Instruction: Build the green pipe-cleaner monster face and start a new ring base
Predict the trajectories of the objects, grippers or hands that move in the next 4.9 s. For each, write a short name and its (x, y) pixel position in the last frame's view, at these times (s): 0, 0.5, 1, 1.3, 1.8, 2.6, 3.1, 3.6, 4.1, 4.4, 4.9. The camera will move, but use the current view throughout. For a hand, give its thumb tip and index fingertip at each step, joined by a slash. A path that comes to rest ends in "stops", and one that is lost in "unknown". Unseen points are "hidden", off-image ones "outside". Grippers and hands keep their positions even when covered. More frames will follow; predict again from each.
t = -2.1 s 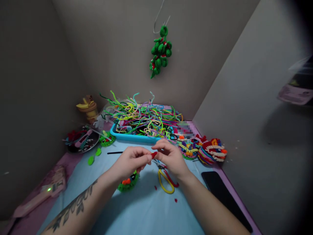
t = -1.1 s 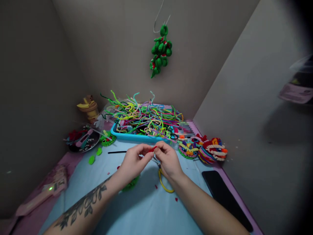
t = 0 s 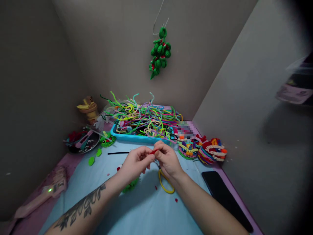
small red pipe-cleaner cone: (154, 152) (155, 154) (154, 150) (155, 154) (152, 150) (150, 151) (148, 154) (148, 151) (149, 149) (137, 141) (129, 135)
left hand: (157, 155)/(154, 158) (156, 156)/(154, 165) (156, 154)/(153, 163) (156, 156)/(154, 164) (151, 152)/(152, 157) (149, 148)/(148, 152) (149, 150)/(146, 155) (148, 146)/(148, 151) (150, 151)/(151, 154) (140, 140)/(140, 144) (132, 135)/(132, 139)
right hand: (155, 151)/(154, 152) (155, 153)/(154, 154) (154, 151)/(153, 152) (154, 153)/(155, 156) (154, 148)/(152, 151) (151, 154)/(151, 158) (149, 157)/(150, 161) (151, 152)/(148, 157) (148, 155)/(149, 161) (172, 128)/(168, 129) (166, 127)/(165, 128)

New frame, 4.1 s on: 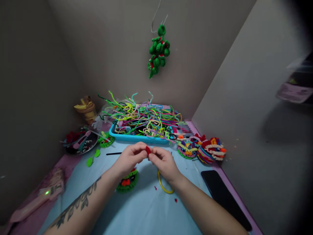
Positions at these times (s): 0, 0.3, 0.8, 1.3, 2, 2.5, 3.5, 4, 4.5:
small red pipe-cleaner cone: (148, 150) (135, 142) (128, 136) (130, 136) (148, 151) (144, 144) (151, 150) (145, 142) (145, 143)
red pipe cleaner strand: hidden hidden hidden (173, 113) (152, 143) (148, 150) (155, 152) (150, 151) (150, 150)
left hand: (149, 152)/(150, 155) (138, 141)/(138, 145) (130, 136)/(131, 139) (134, 136)/(134, 139) (150, 153)/(150, 159) (145, 146)/(144, 144) (149, 152)/(152, 149) (146, 146)/(146, 145) (147, 147)/(142, 143)
right hand: (147, 156)/(147, 162) (170, 128)/(167, 129) (165, 127)/(164, 128) (178, 115)/(176, 114) (149, 143)/(150, 141) (152, 150)/(149, 152) (154, 149)/(152, 153) stops

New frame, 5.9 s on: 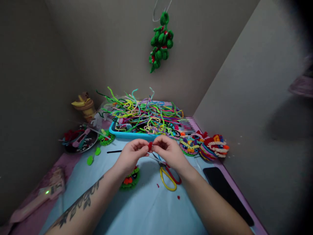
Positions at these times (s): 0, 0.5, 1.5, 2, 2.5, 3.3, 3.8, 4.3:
small red pipe-cleaner cone: (150, 146) (151, 148) (154, 142) (152, 142) (154, 147) (155, 141) (151, 141) (154, 147)
red pipe cleaner strand: (153, 151) (157, 157) (163, 164) (159, 164) (160, 161) hidden hidden hidden
left hand: (151, 148)/(150, 147) (151, 152)/(148, 147) (152, 148)/(153, 150) (151, 144)/(148, 151) (154, 151)/(150, 155) (152, 146)/(151, 148) (150, 144)/(148, 151) (155, 150)/(151, 154)
right hand: (152, 147)/(153, 146) (149, 150)/(151, 147) (151, 146)/(155, 147) (150, 149)/(152, 146) (153, 149)/(149, 139) (151, 143)/(151, 145) stops

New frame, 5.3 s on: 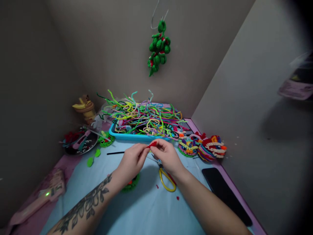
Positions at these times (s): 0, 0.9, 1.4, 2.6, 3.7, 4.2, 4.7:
small red pipe-cleaner cone: (153, 144) (152, 151) (151, 142) (150, 144) (153, 143) (150, 143) (150, 144)
left hand: (148, 150)/(150, 152) (148, 154)/(145, 158) (150, 146)/(147, 151) (149, 146)/(146, 153) (150, 146)/(149, 149) (148, 145)/(147, 154) (149, 145)/(149, 154)
right hand: (150, 147)/(151, 148) (148, 156)/(148, 150) (149, 146)/(149, 148) stops

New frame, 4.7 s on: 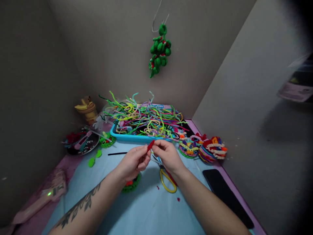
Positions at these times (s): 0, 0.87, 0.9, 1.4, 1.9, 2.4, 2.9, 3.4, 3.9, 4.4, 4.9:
left hand: (150, 145)/(150, 155) (151, 148)/(150, 157) (152, 148)/(150, 157) (149, 146)/(148, 152) (151, 146)/(148, 156) (148, 147)/(147, 149) (146, 143)/(145, 149) (148, 143)/(146, 149) (150, 145)/(150, 157) (151, 147)/(148, 152) (152, 147)/(150, 158)

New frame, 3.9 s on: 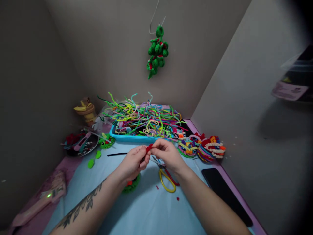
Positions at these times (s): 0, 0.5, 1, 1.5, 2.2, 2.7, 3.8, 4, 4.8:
left hand: (149, 145)/(148, 157) (149, 147)/(147, 152) (151, 147)/(148, 158) (149, 146)/(147, 153) (151, 147)/(149, 155) (149, 147)/(148, 153) (149, 145)/(147, 153) (149, 147)/(148, 143) (147, 148)/(146, 148)

